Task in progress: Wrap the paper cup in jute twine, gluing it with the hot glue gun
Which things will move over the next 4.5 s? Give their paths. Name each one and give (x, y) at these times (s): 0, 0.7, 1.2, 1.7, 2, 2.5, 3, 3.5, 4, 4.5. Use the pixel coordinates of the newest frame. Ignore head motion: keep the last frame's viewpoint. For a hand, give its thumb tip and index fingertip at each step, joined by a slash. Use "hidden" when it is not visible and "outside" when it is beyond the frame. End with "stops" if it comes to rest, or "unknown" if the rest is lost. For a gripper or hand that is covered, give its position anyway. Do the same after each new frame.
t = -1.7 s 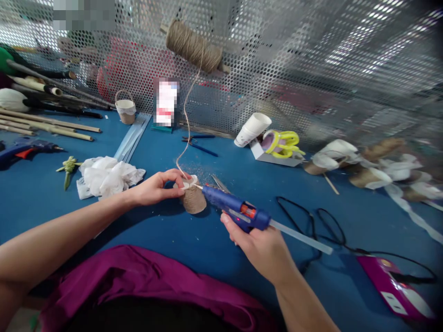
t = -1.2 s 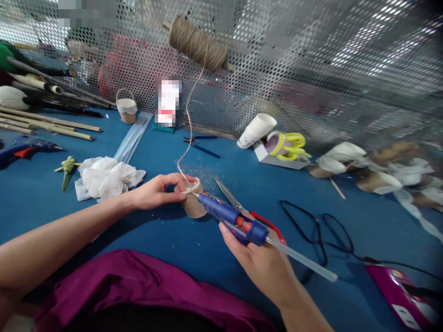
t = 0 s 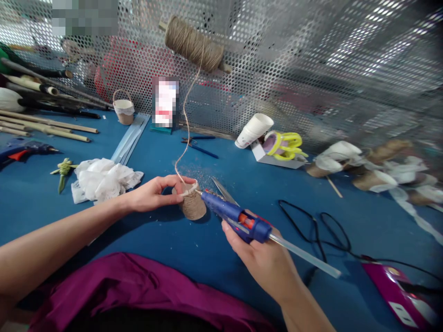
blue hot glue gun: (239, 219) (234, 221) (231, 224) (231, 224) (232, 223) (240, 216) (232, 222) (241, 214) (234, 220) (241, 214)
right hand: (225, 223)/(226, 226) (222, 227)/(222, 229) (221, 229)/(221, 229) (219, 230)/(219, 228) (221, 228)/(221, 229) (227, 222)/(228, 237) (221, 228)/(220, 232) (228, 222)/(226, 232) (222, 228)/(220, 233) (229, 221)/(229, 235)

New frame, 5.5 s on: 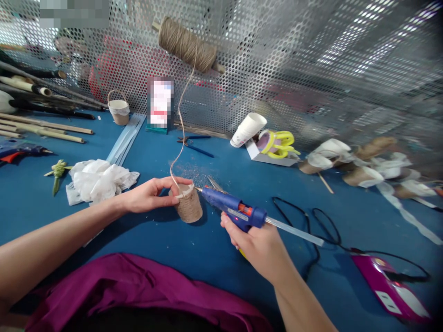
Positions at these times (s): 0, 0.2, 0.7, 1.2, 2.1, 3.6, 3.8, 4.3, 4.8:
twine-wrapped paper cup: (188, 205) (188, 204) (188, 199) (188, 200) (192, 222) (185, 225) (184, 225) (184, 227) (184, 235)
blue hot glue gun: (235, 208) (237, 213) (251, 174) (230, 175) (236, 177) stops
jute twine strand: (183, 137) (183, 137) (183, 137) (183, 137) (212, 141) (200, 155) (199, 155) (193, 147) (188, 123)
left hand: (180, 199)/(176, 202) (181, 200)/(175, 203) (180, 195)/(175, 197) (181, 196)/(175, 200) (186, 206)/(178, 210) (188, 214)/(184, 211) (187, 209)/(184, 212) (188, 216)/(183, 219) (189, 221)/(182, 220)
right hand: (224, 217)/(224, 227) (224, 220)/(223, 229) (242, 176)/(243, 188) (214, 176)/(217, 177) (209, 190)/(209, 195) (194, 206)/(198, 211) (192, 205)/(195, 210) (193, 165)/(190, 164) (192, 135)/(181, 131)

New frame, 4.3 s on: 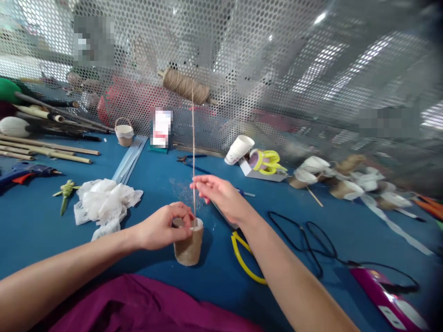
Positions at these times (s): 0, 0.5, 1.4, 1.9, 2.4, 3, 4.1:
twine-wrapped paper cup: (188, 243) (189, 251) (190, 228) (189, 230) (189, 221) stops
blue hot glue gun: (239, 192) (239, 192) (239, 192) (233, 190) (241, 224) (229, 233) (234, 228)
jute twine strand: (194, 169) (188, 148) (164, 171) stops
left hand: (191, 232)/(187, 235) (193, 237)/(186, 236) (190, 219)/(184, 221) (186, 221)/(181, 225) (186, 213)/(179, 216) stops
right hand: (194, 184)/(191, 183) (192, 157)/(182, 154) (221, 192)/(220, 193) (232, 198)/(235, 193) (226, 231)/(221, 236) (217, 240)/(215, 240) (224, 236)/(225, 249)

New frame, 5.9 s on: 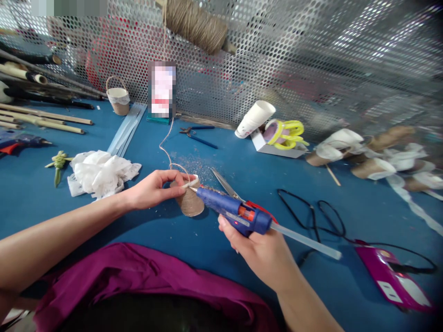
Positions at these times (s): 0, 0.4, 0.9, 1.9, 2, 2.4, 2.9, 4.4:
blue hot glue gun: (237, 211) (245, 208) (244, 203) (244, 207) stops
right hand: (222, 218)/(217, 224) (228, 215)/(227, 227) (229, 210)/(229, 222) (230, 214)/(230, 229) (229, 217)/(228, 230) (231, 213)/(228, 225) (228, 218)/(227, 231) (228, 216)/(230, 233)

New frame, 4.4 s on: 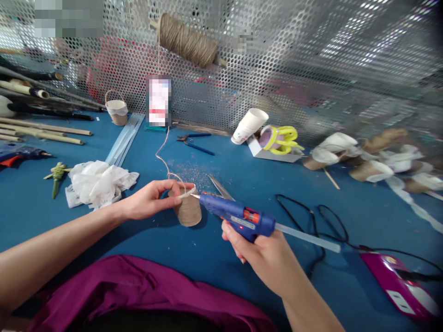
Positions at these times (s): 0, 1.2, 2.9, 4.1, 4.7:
twine-wrapped paper cup: (188, 207) (188, 207) (187, 204) (190, 217) (190, 218)
blue hot glue gun: (240, 216) (242, 211) (238, 170) (239, 175) (239, 175)
jute twine strand: (159, 150) (159, 150) (159, 150) (208, 157) (211, 159)
right hand: (225, 224)/(227, 241) (227, 219)/(228, 234) (235, 170)/(240, 182) (213, 184)/(216, 189) (215, 188)/(218, 194)

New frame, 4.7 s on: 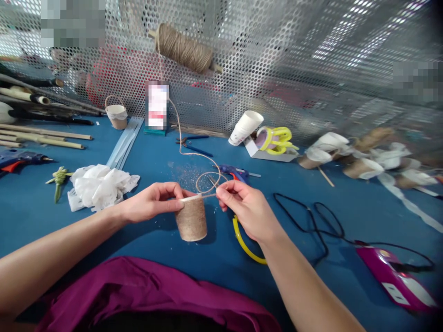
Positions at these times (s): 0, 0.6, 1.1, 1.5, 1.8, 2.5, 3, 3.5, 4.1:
twine-wrapped paper cup: (192, 218) (193, 223) (194, 225) (197, 227) (187, 230) (185, 231) (186, 232) (189, 217) (191, 219)
jute twine strand: (210, 160) (205, 163) (207, 160) (208, 161) (186, 170) (173, 179) (208, 153) (177, 165) (171, 169)
left hand: (189, 203)/(180, 207) (185, 205)/(180, 209) (181, 205)/(179, 207) (184, 215)/(182, 213) (192, 222)/(189, 215) (187, 214)/(186, 215) (190, 222)/(185, 222) (189, 207)/(181, 206) (190, 213)/(183, 211)
right hand: (215, 189)/(218, 194) (207, 194)/(210, 199) (209, 196)/(212, 203) (208, 199)/(216, 205) (194, 208)/(199, 212) (191, 209)/(194, 214) (207, 158)/(212, 162) (190, 173)/(189, 173) (191, 199)/(191, 201)

